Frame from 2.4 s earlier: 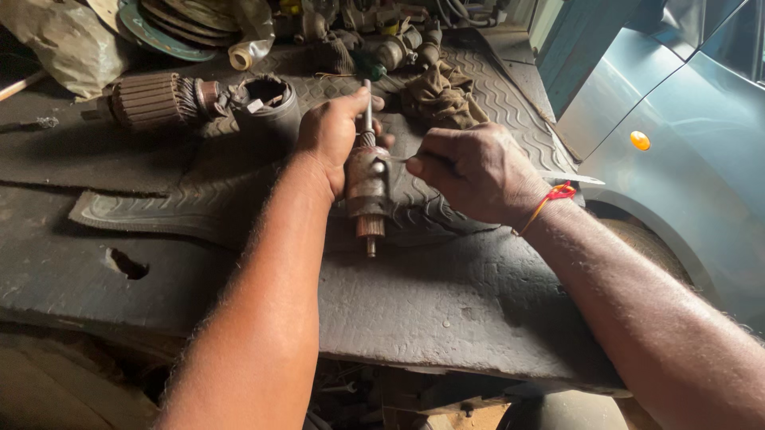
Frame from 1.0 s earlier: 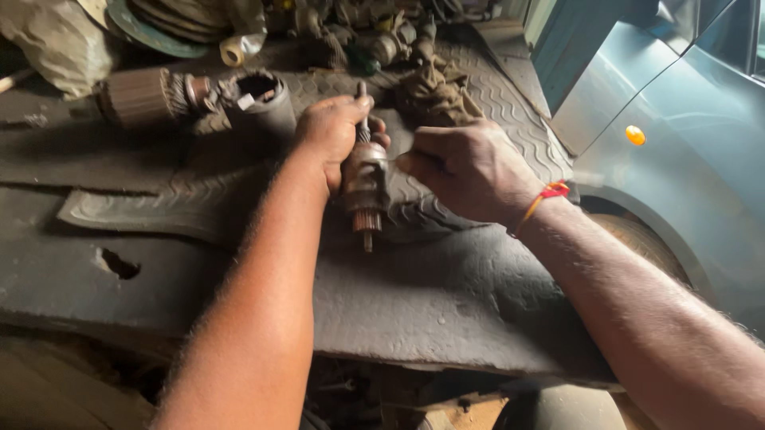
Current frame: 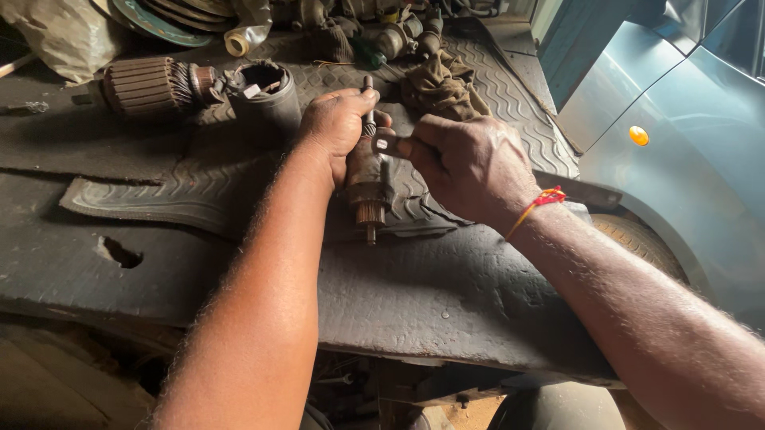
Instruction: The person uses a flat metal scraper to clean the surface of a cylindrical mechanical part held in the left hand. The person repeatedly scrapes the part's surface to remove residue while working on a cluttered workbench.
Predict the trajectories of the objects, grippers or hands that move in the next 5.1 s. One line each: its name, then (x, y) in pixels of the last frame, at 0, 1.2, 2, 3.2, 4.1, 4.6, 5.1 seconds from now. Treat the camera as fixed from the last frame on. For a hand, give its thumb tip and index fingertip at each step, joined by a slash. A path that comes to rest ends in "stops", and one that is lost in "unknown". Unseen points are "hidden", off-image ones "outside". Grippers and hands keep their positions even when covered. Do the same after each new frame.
flat metal hacksaw blade scraper: (496, 171) (508, 168) (505, 166) (505, 165) (492, 161) (481, 169) (472, 172)
right hand: (400, 144)/(425, 154) (415, 138)/(430, 141) (402, 145)/(422, 143) (398, 143)/(415, 140) (393, 144)/(417, 145) (383, 168)/(402, 156) (382, 171)/(405, 164)

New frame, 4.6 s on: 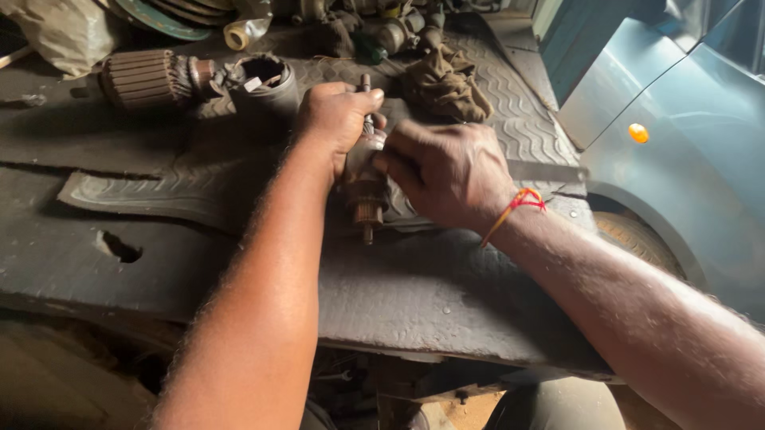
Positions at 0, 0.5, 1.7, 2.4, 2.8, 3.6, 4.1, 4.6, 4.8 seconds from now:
flat metal hacksaw blade scraper: (478, 165) (468, 169) (461, 168) (461, 169) (460, 169) (461, 167) (462, 167) (455, 167) (453, 165)
left hand: (381, 92)/(376, 103) (373, 90)/(374, 104) (360, 64)/(355, 86) (350, 67)/(373, 80) (347, 61)/(364, 80) (352, 64)/(364, 84) (343, 58)/(363, 77) (350, 66)/(369, 84) (348, 69)/(367, 83)
right hand: (380, 163)/(399, 151) (379, 167)/(402, 160) (379, 174)/(399, 169) stops

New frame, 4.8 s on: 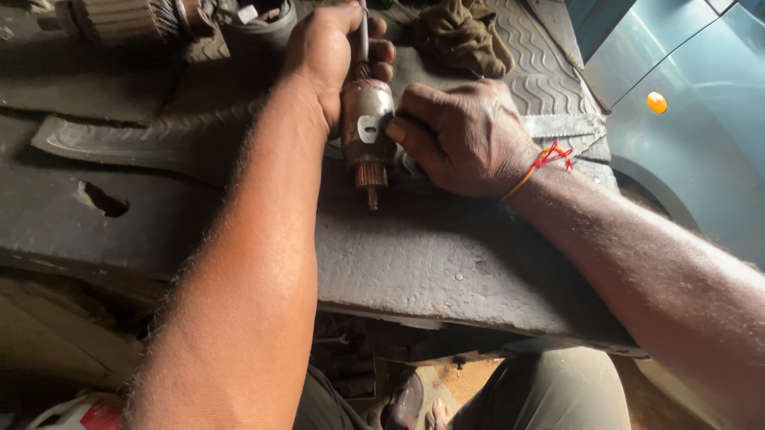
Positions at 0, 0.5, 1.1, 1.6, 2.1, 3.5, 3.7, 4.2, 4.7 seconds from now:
small metal motor armature with copper commutator: (367, 117) (369, 114) (367, 113) (371, 101) (373, 97) (376, 104) (384, 103) (386, 107) (382, 111)
flat metal hacksaw blade scraper: (478, 127) (475, 125) (473, 124) (454, 144) (455, 139) (510, 128) stops
left hand: (357, 9)/(378, 28) outside/(375, 33) outside/(376, 32) outside/(366, 38) outside/(355, 22) outside/(358, 13) outside/(360, 17) outside/(360, 22) outside/(359, 23)
right hand: (392, 131)/(414, 124) (392, 126)/(416, 123) (377, 157)/(409, 93) (343, 202)/(368, 55) (350, 188)/(371, 53) (353, 70)/(356, 35) (360, 64)/(356, 42) (361, 67)/(354, 50) (359, 70)/(350, 44)

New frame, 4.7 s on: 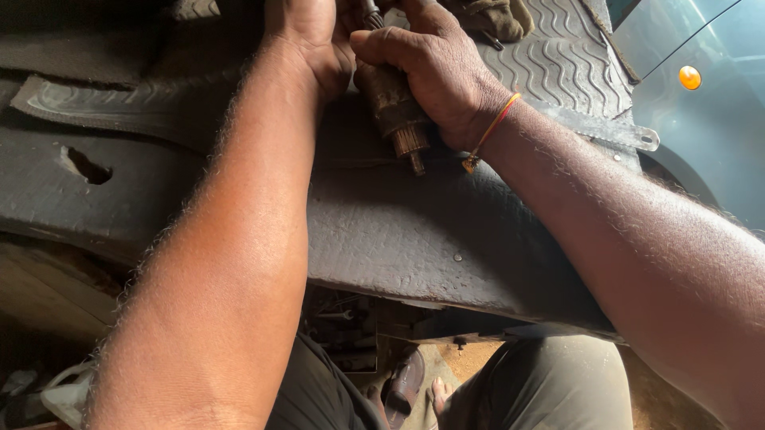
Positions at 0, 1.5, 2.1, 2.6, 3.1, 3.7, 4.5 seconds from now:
small metal motor armature with copper commutator: (387, 87) (390, 85) (398, 89) (432, 71) (413, 95) (405, 109) (411, 108)
right hand: (362, 40)/(354, 8) (367, 43)/(364, 0) (375, 45)/(369, 12) (419, 7)/(389, 16) (384, 39)/outside (376, 70)/(354, 50) (379, 51)/outside

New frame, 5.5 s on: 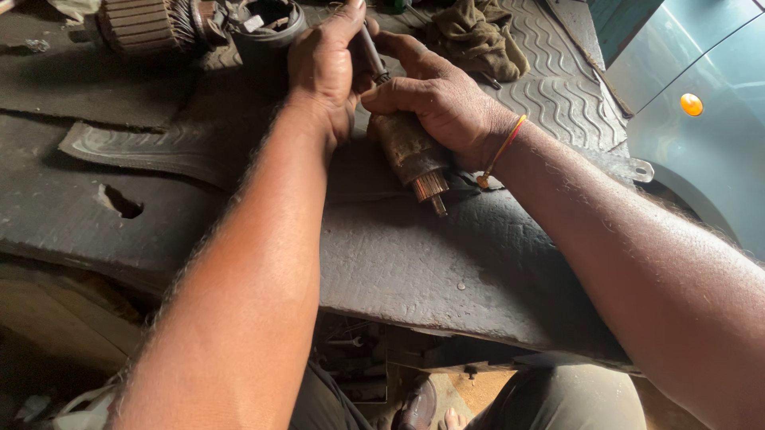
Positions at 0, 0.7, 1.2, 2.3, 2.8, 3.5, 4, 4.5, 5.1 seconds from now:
small metal motor armature with copper commutator: (406, 136) (392, 140) (395, 139) (396, 149) (402, 149) (402, 147) (411, 146) stops
flat metal hacksaw blade scraper: (532, 148) (532, 148) (526, 132) (553, 134) (551, 148) (541, 137) (546, 134) (550, 145) (549, 147)
left hand: (356, 2)/(367, 33) outside/(373, 30) outside/(373, 31) (372, 20)/(370, 19) (377, 21)/(377, 18) (376, 23)/(376, 21) (388, 29)/(382, 28) (388, 26)/(386, 24) (392, 26)/(386, 21)
right hand: (375, 99)/(363, 38) (444, 34)/(451, 28) (422, 113)/(428, 92) (477, 139)/(475, 122) (459, 158)/(448, 153) (450, 170)/(437, 150) (442, 158)/(437, 150) (450, 173)/(447, 167) (448, 172)/(445, 161)

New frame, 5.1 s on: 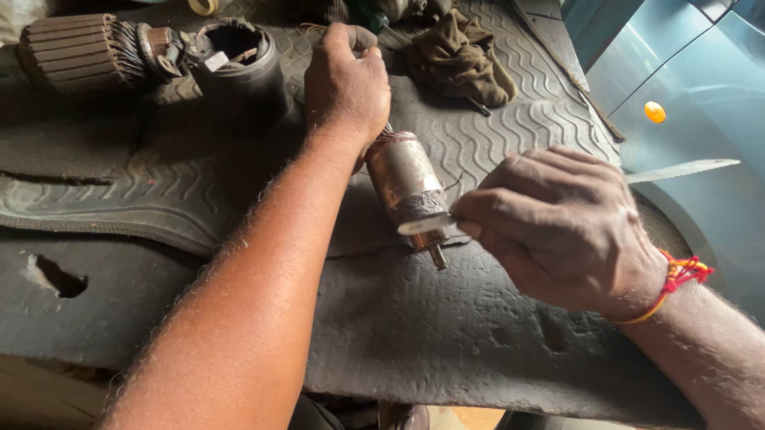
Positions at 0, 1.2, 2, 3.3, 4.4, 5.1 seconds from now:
flat metal hacksaw blade scraper: (570, 191) (560, 176) (596, 146) (584, 158) (594, 168) (585, 187)
left hand: (375, 49)/(368, 42) (372, 50)/(364, 43) (364, 50)/(362, 33) (367, 55)/(366, 38) (402, 65)/(396, 35) (402, 64)/(396, 35)
right hand: (461, 220)/(458, 210) (465, 199)/(446, 187) (478, 177)/(449, 184) (473, 183)/(453, 188) (483, 189)/(465, 195) (485, 179)/(464, 158)

